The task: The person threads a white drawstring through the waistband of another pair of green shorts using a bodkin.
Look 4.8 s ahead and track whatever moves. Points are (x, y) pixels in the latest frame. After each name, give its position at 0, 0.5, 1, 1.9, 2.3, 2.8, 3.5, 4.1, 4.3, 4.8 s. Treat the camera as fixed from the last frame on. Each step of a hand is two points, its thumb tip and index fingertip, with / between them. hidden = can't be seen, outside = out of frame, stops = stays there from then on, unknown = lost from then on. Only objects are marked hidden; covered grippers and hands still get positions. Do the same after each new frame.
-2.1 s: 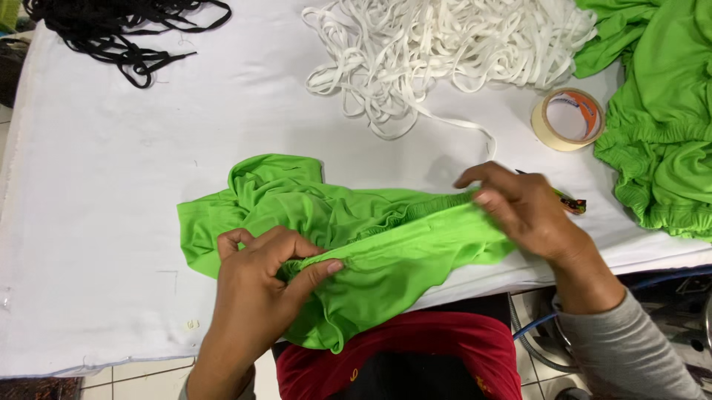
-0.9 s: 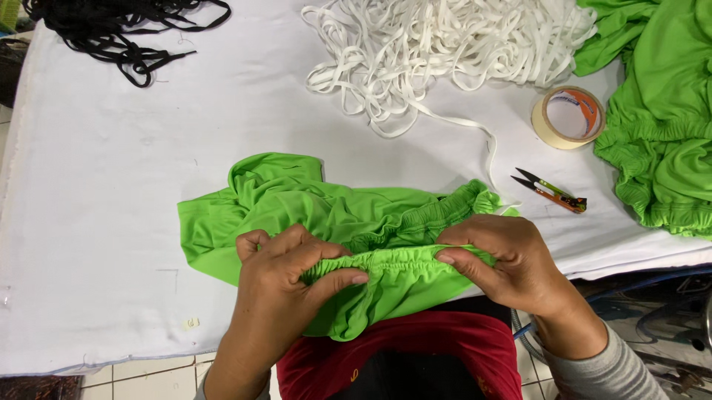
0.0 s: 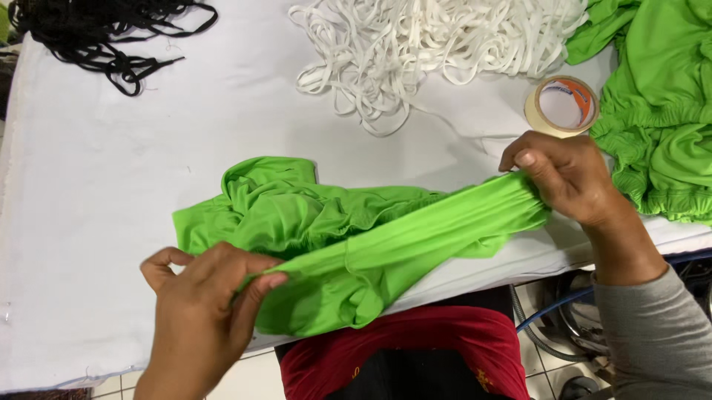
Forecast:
green shorts: (350, 244) (331, 231) (364, 245) (355, 231) stops
white drawstring: (467, 136) (435, 133) (451, 111) (465, 117) (458, 113) (457, 124) (463, 123) (445, 119) (405, 153) (410, 137)
left hand: (284, 275)/(277, 278) (358, 308)/(338, 270) (309, 296)/(268, 272) (362, 270)/(338, 268) (355, 264)/(330, 270) (356, 282)/(328, 270) (362, 275)/(340, 263) (326, 275)/(312, 278) (322, 271)/(308, 278) (353, 290)/(318, 274)
right hand: (508, 171)/(495, 179) (416, 255)/(408, 239) (472, 159)/(490, 177) (424, 241)/(430, 220) (441, 229)/(430, 179) (447, 241)/(452, 237) (409, 262)/(422, 252) (479, 207)/(473, 197) (484, 176)/(479, 176) (438, 254)/(437, 239)

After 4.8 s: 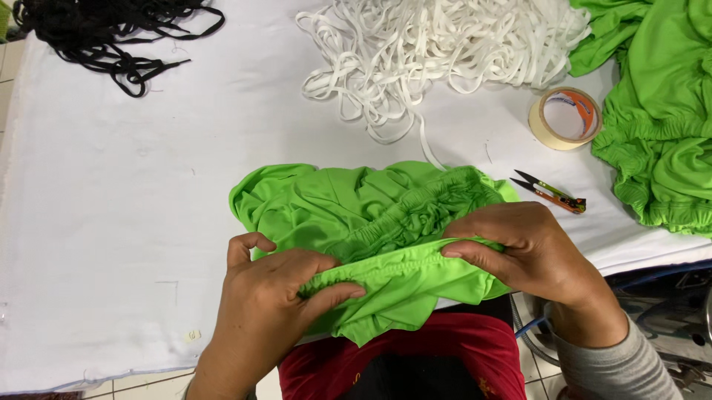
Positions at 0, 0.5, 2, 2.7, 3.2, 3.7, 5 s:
green shorts: (369, 239) (371, 235) (371, 236) (373, 244) (377, 235) (367, 269) (366, 249)
white drawstring: (424, 144) (427, 148) (415, 151) (416, 150) (421, 155) (367, 177) (364, 172)
left hand: (363, 296)/(328, 279) (380, 296)/(347, 286) (358, 282)/(347, 266) (313, 304)/(306, 309) (375, 309)/(365, 288) (266, 342)/(234, 322) (379, 281)/(367, 268)
right hand: (449, 262)/(448, 247) (403, 270)/(407, 253) (428, 265)/(432, 261) (509, 196)/(489, 193) (426, 270)/(430, 258) (506, 232)/(516, 222) (429, 264)/(419, 240)

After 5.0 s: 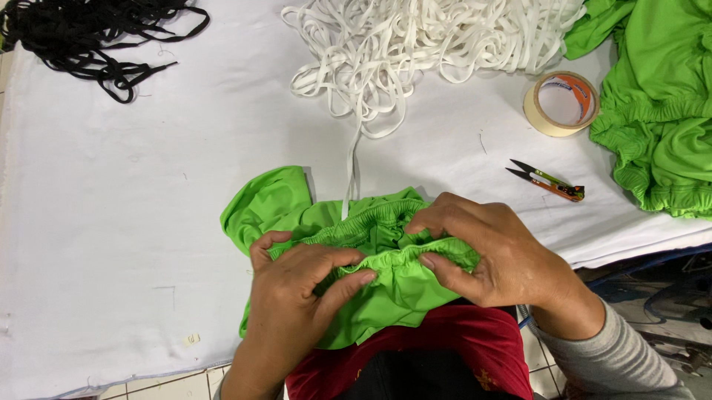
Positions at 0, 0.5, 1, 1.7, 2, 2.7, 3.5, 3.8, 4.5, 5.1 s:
green shorts: (356, 250) (369, 264) (361, 251) (357, 251) (363, 255) (367, 251) (367, 249) (373, 249) (367, 255) (363, 253)
white drawstring: (350, 172) (395, 180) (392, 170) (388, 169) (393, 160) (392, 163) (383, 163) (378, 163) (363, 169) (361, 172)
left hand: (371, 282)/(358, 268) (293, 285)/(284, 295) (354, 285)/(335, 273) (347, 299)/(324, 300) (316, 284)/(297, 293) (361, 280)/(349, 271) (355, 278)/(337, 275) (320, 273)/(304, 279) (352, 280)/(330, 263) (351, 272)/(343, 259)
right hand: (419, 262)/(409, 239) (532, 188)/(489, 156) (427, 260)/(417, 247) (417, 276)/(406, 230) (472, 191)/(463, 186) (434, 262)/(440, 250) (415, 267)/(416, 245) (484, 188)/(485, 180) (446, 242)/(446, 238) (434, 253)/(441, 246)

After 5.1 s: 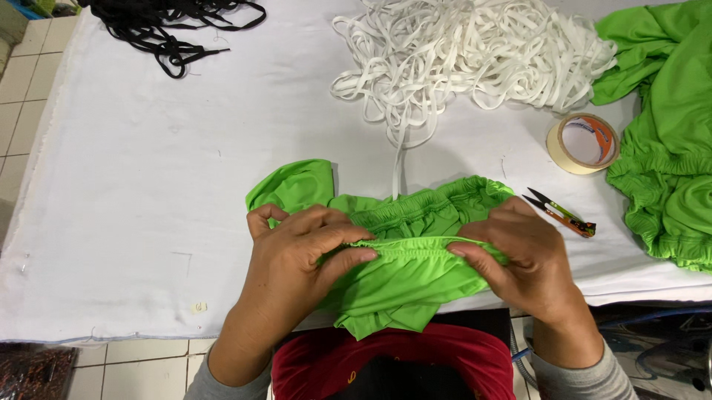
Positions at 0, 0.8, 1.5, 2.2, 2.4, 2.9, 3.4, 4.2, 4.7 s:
green shorts: (387, 244) (391, 242) (376, 241) (369, 266) (373, 262) (372, 257) (378, 259) (365, 277) (372, 259)
white drawstring: (397, 169) (400, 167) (381, 159) (334, 191) (348, 166) (340, 166) (372, 209) (328, 214) (348, 187)
left hand: (374, 259)/(367, 247) (379, 275)/(375, 263) (365, 265)/(341, 269) (304, 302)/(280, 272) (350, 313)/(331, 226) (390, 275)/(370, 263) (330, 265)/(308, 271) (287, 371)/(253, 365) (381, 292)/(365, 275)
right hand: (454, 255)/(461, 250) (426, 275)/(442, 267) (419, 270)/(410, 212) (498, 247)/(506, 230) (444, 249)/(452, 232) (450, 269)/(460, 251) (553, 187)/(515, 186) (516, 279)/(510, 275) (475, 271)/(475, 261)

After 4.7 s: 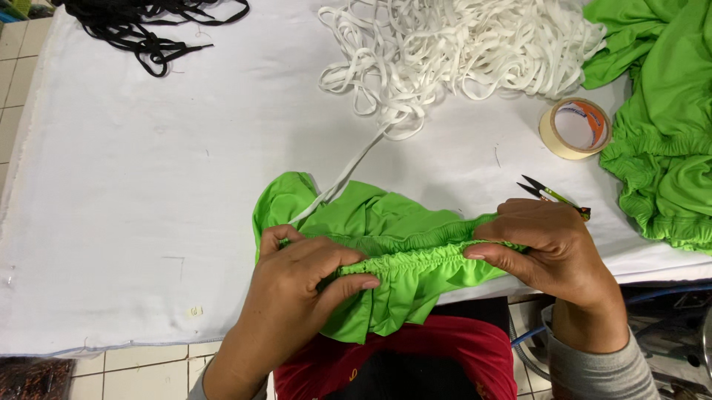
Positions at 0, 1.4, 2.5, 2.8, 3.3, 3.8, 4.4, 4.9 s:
green shorts: (367, 253) (380, 244) (385, 249) (381, 255) (384, 245) (368, 262) (385, 246) (383, 254)
white drawstring: (339, 181) (416, 177) (358, 183) (339, 184) (357, 181) (307, 205) (342, 167) (345, 168)
left hand: (378, 287)/(361, 270) (388, 266)/(367, 271) (391, 300)/(375, 290) (339, 290)/(323, 291) (383, 317)/(361, 307) (258, 334)/(215, 323) (399, 273)/(386, 261) (326, 283)/(310, 289)
right hand: (472, 260)/(472, 250) (458, 255)/(442, 207) (449, 283)/(465, 278) (508, 235)/(476, 197) (417, 303)/(414, 266) (526, 240)/(532, 227) (470, 260)/(492, 245) (528, 231)/(486, 217)

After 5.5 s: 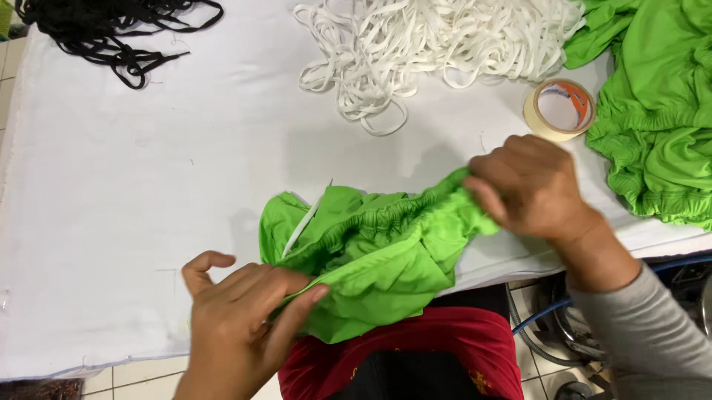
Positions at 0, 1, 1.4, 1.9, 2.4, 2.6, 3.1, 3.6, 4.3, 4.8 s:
green shorts: (373, 253) (383, 236) (384, 236) (385, 232) (390, 234) (387, 236) (379, 238) (384, 239) (388, 238) (457, 200)
white drawstring: (301, 226) (302, 214) (298, 215) (302, 209) (301, 215) (295, 217) (293, 215) (289, 235) (303, 219) (434, 236)
thin white bodkin: hidden hidden hidden hidden hidden hidden hidden (360, 282) (346, 253) (318, 260)
left hand: (322, 294)/(304, 307) (379, 275)/(362, 262) (390, 270)/(372, 249) (330, 279)/(319, 263) (376, 263)/(359, 219) (372, 282)/(349, 226) (350, 274)/(346, 250) (360, 271)/(359, 260) (352, 251)/(345, 246) (290, 276)/(282, 279)
right hand: (488, 176)/(484, 175) (412, 262)/(414, 252) (412, 256)/(396, 249) (499, 197)/(473, 190) (421, 245)/(414, 233) (436, 246)/(438, 236) (421, 251)/(438, 260) (417, 256)/(429, 267) (424, 270)/(404, 221) (584, 100)/(584, 92)

